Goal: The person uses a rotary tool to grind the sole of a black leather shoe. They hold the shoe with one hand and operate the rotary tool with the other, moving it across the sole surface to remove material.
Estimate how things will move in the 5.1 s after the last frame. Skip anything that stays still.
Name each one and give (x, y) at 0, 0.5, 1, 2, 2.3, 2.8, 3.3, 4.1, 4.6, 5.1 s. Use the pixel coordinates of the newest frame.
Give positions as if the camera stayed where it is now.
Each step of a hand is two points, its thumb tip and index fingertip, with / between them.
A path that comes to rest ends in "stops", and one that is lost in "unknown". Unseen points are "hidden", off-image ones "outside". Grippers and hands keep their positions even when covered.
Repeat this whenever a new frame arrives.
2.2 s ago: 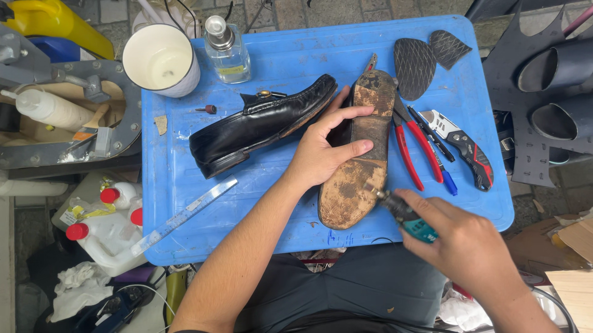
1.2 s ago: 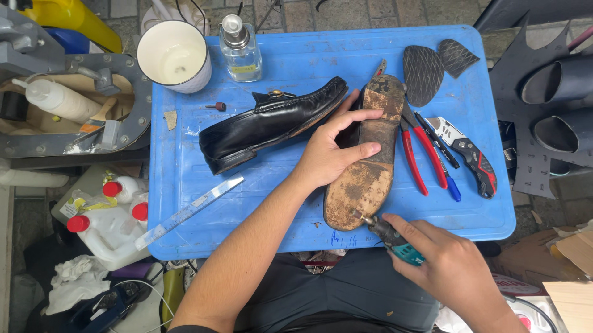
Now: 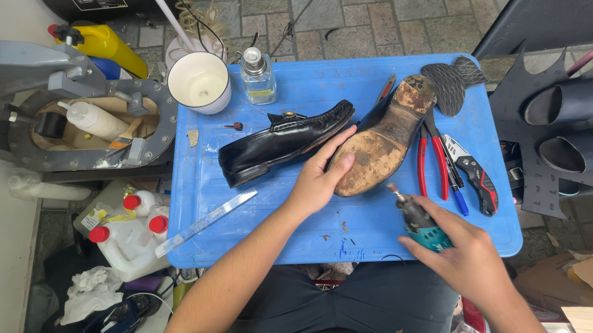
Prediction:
teal and black rotary tool: (424, 229) (411, 225) (395, 234) (394, 234) (394, 235) (391, 237) (402, 231) (394, 237) (392, 235) (398, 231)
left hand: (353, 157)/(354, 129) (352, 160)/(357, 137) (353, 162)/(358, 138) (351, 165)/(365, 152) (352, 166)/(367, 153) (353, 166)/(367, 152) (353, 167)/(367, 152) (352, 165)/(365, 151) stops
right hand: (404, 242)/(419, 197) (390, 236)/(406, 192) (376, 246)/(392, 201) (378, 242)/(390, 201) (379, 241)/(390, 200) (377, 246)/(387, 204) (381, 238)/(398, 197) (379, 246)/(389, 203) (374, 240)/(389, 200) (378, 238)/(395, 198)

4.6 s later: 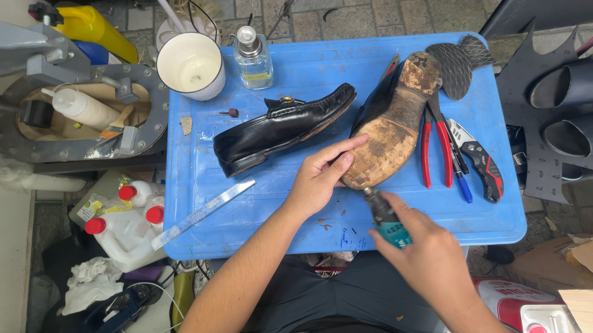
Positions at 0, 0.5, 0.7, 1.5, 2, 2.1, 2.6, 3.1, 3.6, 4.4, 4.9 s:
right hand: (374, 233)/(389, 191) (377, 231)/(396, 189) (382, 238)/(397, 196) (381, 238)/(396, 197) (372, 239)/(387, 198) (379, 234)/(396, 195) (377, 237)/(394, 198) (379, 236)/(396, 196) (382, 238)/(400, 195) (383, 235)/(403, 196) (377, 236)/(396, 196)

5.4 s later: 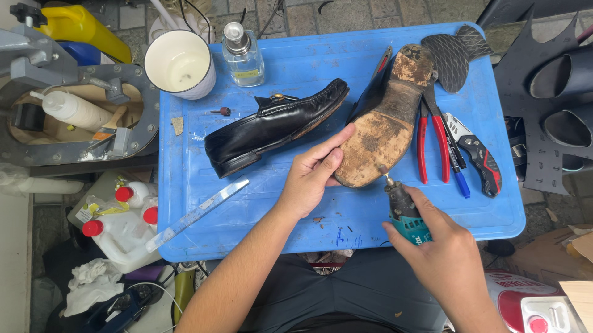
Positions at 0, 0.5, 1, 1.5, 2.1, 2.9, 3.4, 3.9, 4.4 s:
teal and black rotary tool: (410, 222) (419, 217) (421, 214) (418, 222) (426, 209) (446, 186) (445, 186) (437, 201) (437, 196)
right hand: (386, 229)/(408, 187) (394, 224)/(415, 179) (400, 224)/(418, 181) (398, 230)/(414, 186) (403, 220)/(419, 175) (425, 202)/(438, 157) (423, 200)/(438, 158) (413, 216)/(423, 170) (413, 211)/(427, 168)

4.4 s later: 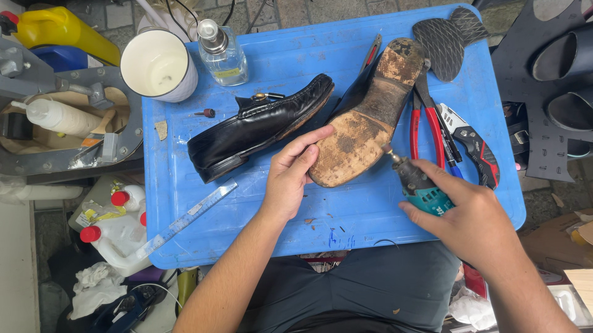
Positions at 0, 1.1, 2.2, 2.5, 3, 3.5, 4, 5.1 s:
teal and black rotary tool: (427, 195) (410, 211) (437, 190) (437, 191) (435, 192) (438, 191) (451, 197) (430, 190)
left hand: (314, 148)/(328, 132) (317, 148)/(329, 131) (317, 148)/(332, 124) (318, 147)/(334, 125) (318, 148)/(334, 125) (331, 152)/(331, 123) (346, 177)/(333, 120) (345, 181)/(342, 128)
right hand: (403, 211)/(417, 165) (387, 219)/(402, 171) (469, 177)/(431, 154) (467, 179)/(431, 156) (460, 183)/(428, 153) (465, 179)/(433, 163) (474, 180)/(440, 153) (405, 206)/(418, 163)

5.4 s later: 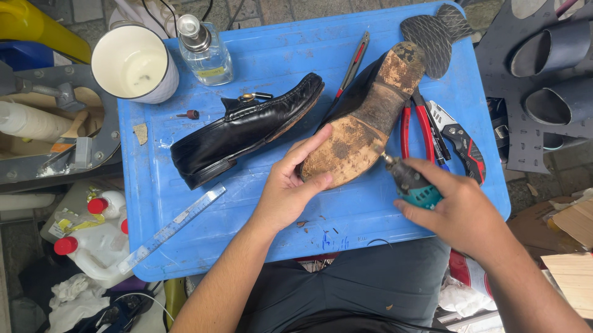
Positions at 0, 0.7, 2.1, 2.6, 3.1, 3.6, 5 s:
teal and black rotary tool: (420, 191) (400, 213) (388, 225) (389, 223) (414, 191) (422, 183) (419, 196)
left hand: (332, 179)/(328, 130) (306, 155)/(331, 128) (297, 156)/(327, 128) (293, 155)/(327, 129) (331, 178)/(323, 125) stops
right hand: (396, 207)/(405, 162) (382, 225)/(397, 181) (367, 234)/(382, 190) (368, 231)/(384, 187) (392, 206)/(408, 163) (398, 196)/(417, 159) (397, 210)/(410, 169)

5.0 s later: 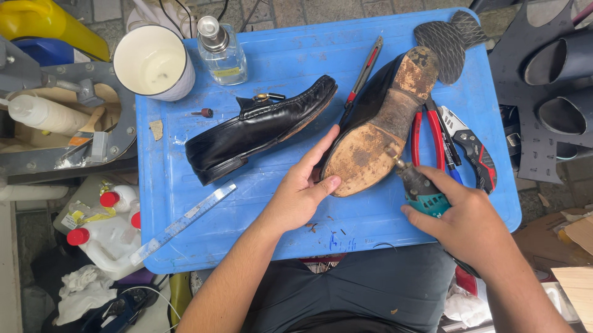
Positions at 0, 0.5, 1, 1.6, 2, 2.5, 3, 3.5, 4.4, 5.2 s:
teal and black rotary tool: (426, 199) (434, 192) (431, 193) (455, 204) (456, 202) (454, 208) (452, 209) (451, 211) (424, 201) (420, 199)
left hand: (340, 180)/(337, 128) (340, 180)/(336, 129) (340, 180)/(336, 128) (338, 181)/(334, 134) outside/(402, 331) outside/(388, 289) (401, 252)/(383, 205) (359, 154)/(362, 119) (344, 144)/(348, 117) (344, 144)/(348, 117)
right hand: (404, 212)/(418, 173) (410, 205)/(430, 168) (407, 205)/(426, 167) (456, 195)/(435, 154) (474, 191)/(442, 155) (471, 194)/(439, 159) (468, 197)/(437, 160) (449, 204)/(426, 169) (396, 213)/(408, 173) (394, 211)/(405, 168)

